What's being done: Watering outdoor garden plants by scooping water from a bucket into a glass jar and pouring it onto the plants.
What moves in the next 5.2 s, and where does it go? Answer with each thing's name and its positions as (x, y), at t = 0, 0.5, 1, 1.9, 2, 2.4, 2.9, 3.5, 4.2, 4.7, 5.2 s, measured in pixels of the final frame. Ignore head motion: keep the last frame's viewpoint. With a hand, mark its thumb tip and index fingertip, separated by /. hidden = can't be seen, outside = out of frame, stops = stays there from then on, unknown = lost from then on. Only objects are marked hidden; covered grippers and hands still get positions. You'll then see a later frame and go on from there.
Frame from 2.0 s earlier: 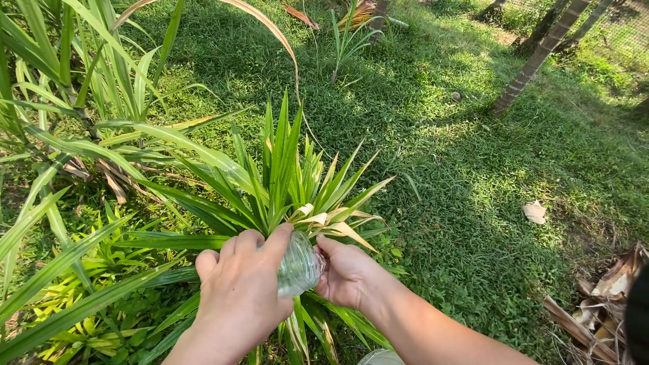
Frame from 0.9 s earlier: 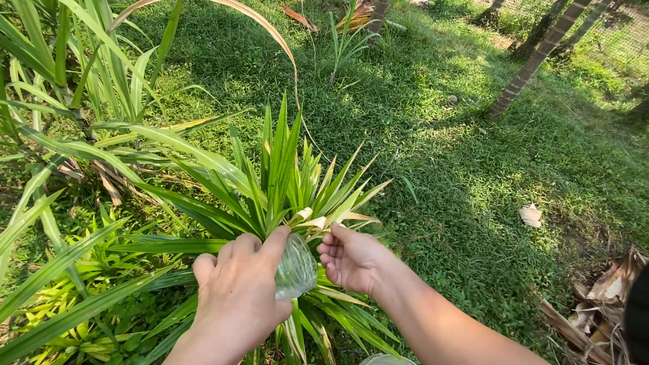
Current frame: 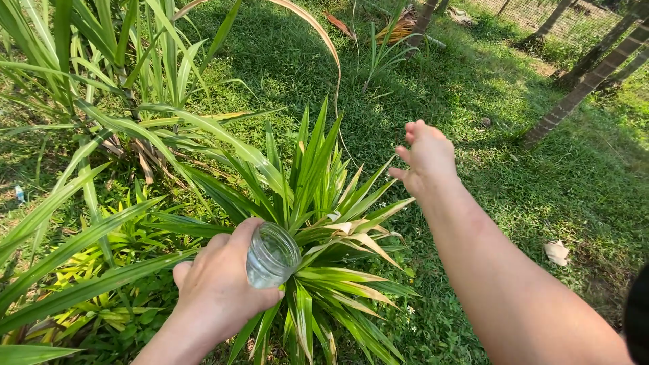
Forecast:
clear glass jar: (263, 259) (278, 266) (263, 250) (289, 260) (285, 254) (275, 256) (295, 265) (279, 255) (290, 268) (283, 255) (289, 274)
left hand: (280, 298)/(260, 219) (279, 295)/(301, 223) (273, 289)/(258, 211) (293, 289)/(308, 217) (290, 290)/(292, 211) (284, 296)/(273, 216) (296, 296)/(315, 223) (286, 293)/(284, 213) (297, 293)/(331, 228) (290, 299)/(289, 215) (295, 305)/(316, 232)
right hand: (413, 126)/(406, 129) (329, 237)/(324, 254) (414, 93)/(403, 99) (332, 229)/(329, 244) (341, 197)/(342, 214) (448, 122)/(437, 130) (371, 242)/(364, 253) (422, 152)/(414, 164) (343, 244)/(333, 257) (448, 174)/(440, 187) (370, 247)/(364, 259)

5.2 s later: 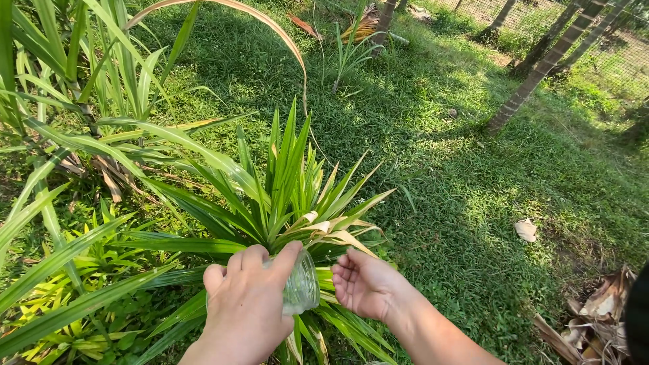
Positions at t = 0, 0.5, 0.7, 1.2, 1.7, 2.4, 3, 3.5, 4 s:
clear glass jar: (271, 284) (236, 262) (216, 266) (226, 283) (201, 270) (215, 280) (176, 270) (179, 280) (177, 281)
left hand: (280, 315)/(295, 238) (247, 302)/(237, 218) (232, 308)/(211, 226) (238, 308)/(253, 232) (224, 311)/(195, 228) (223, 307)/(222, 229) (199, 306)/(165, 228) (198, 315)/(175, 232) (193, 298)/(211, 228)
right hand: (352, 247)/(347, 259) (312, 173)/(311, 193) (364, 88)/(355, 96) (300, 223)/(296, 239) (258, 173)/(254, 190) (292, 209)/(286, 226) (236, 161)/(235, 179) (262, 152)/(255, 168) (248, 239)/(245, 258)

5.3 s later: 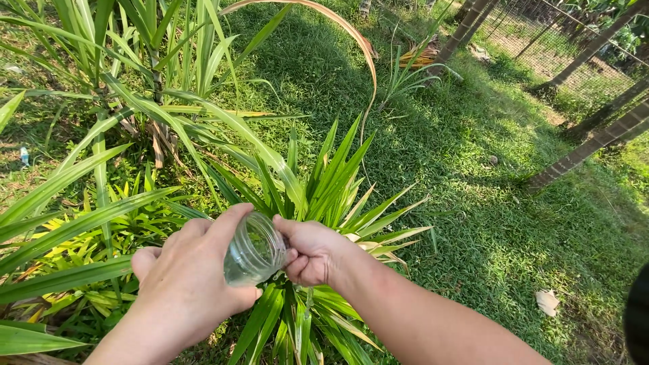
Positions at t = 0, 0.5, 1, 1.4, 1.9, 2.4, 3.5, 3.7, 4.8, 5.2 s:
clear glass jar: (237, 255) (173, 258) (239, 266) (234, 254) (211, 258) (241, 258) (253, 267) (262, 271) (287, 251) (279, 239)
left hand: (246, 294)/(246, 205) (193, 297)/(157, 207) (243, 297)/(259, 224) (239, 285)/(255, 207) (222, 300)/(216, 212) (258, 273)/(292, 225) (265, 288)/(304, 234) (273, 285)/(316, 238) (302, 268)/(342, 232) (285, 281)/(294, 194)
right hand: (274, 215)/(273, 233) (310, 65)/(298, 68) (305, 224)/(295, 240) (278, 219)/(280, 237) (385, 82)/(373, 89) (297, 236)/(279, 249) (327, 253)/(315, 268) (317, 252)/(306, 269) (325, 244)/(310, 255) (372, 143)/(361, 152)

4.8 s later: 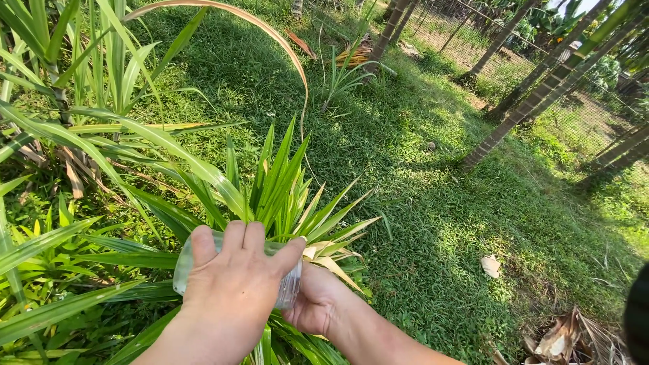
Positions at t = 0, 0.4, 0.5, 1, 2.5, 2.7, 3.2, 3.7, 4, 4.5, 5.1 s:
clear glass jar: (237, 269) (226, 258) (217, 262) (237, 279) (249, 279) (269, 278) (249, 261) (231, 273) (250, 264) (260, 255) (228, 265)
left hand: (255, 284)/(294, 239) (237, 301)/(237, 208) (231, 305)/(225, 213) (240, 313)/(265, 234) (255, 310)/(281, 235) (272, 299)/(313, 245) (249, 290)/(275, 221) (237, 311)/(247, 228) (260, 285)/(303, 235) (266, 287)/(284, 210) (239, 303)/(237, 216)
right hand: (281, 253)/(267, 266) (314, 144)/(304, 154) (357, 92)/(341, 96) (324, 233)/(313, 248) (322, 252)/(309, 268) (309, 257)/(295, 273) (312, 225)/(317, 243) (392, 157)/(383, 163) (319, 240)/(305, 253) (312, 210)/(310, 227) (393, 173)/(382, 178)

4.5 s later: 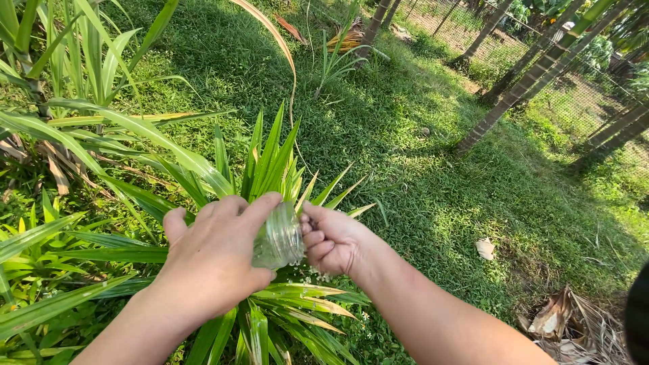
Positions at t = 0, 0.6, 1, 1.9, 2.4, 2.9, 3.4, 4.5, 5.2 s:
clear glass jar: (253, 241) (221, 252) (216, 221) (222, 294) (364, 360) outside outside outside outside
left hand: (260, 273)/(277, 197) (233, 290)/(230, 204) (238, 252)/(278, 202) (252, 304)/(216, 231) outside/(350, 305) outside/(322, 364) outside outside/(310, 334) outside/(471, 342)
right hand: (305, 198)/(304, 214) (386, 159)/(375, 164) (255, 223)/(248, 239) (291, 245)/(283, 219) outside outside outside outside outside

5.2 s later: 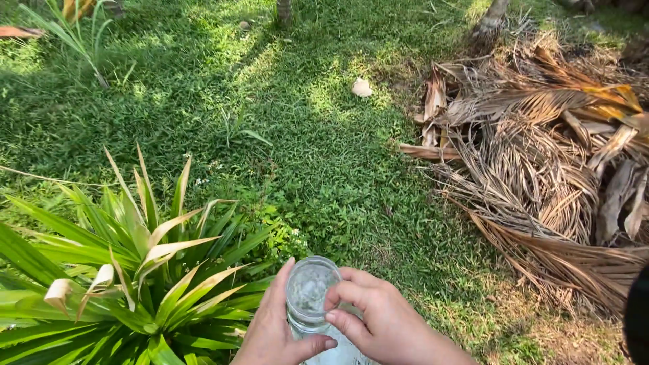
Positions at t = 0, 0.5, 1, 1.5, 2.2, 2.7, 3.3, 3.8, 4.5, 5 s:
clear glass jar: (311, 295) (297, 262) (348, 267) (298, 268) (21, 296) (100, 259) outside (56, 263) (3, 321) (47, 271)
left hand: (331, 341)/(288, 257) (327, 299)/(285, 228) (344, 318)/(316, 243) (125, 311)/(142, 309) (83, 301)/(91, 301) unknown
right hand: (329, 320)/(331, 308) (305, 308)/(317, 222) (332, 305)/(353, 222) (285, 314)/(295, 225) (38, 342)/(8, 254) (78, 306)/(94, 212) (27, 357)/outside (38, 313)/(52, 212) (38, 352)/outside (32, 324)/(44, 219)

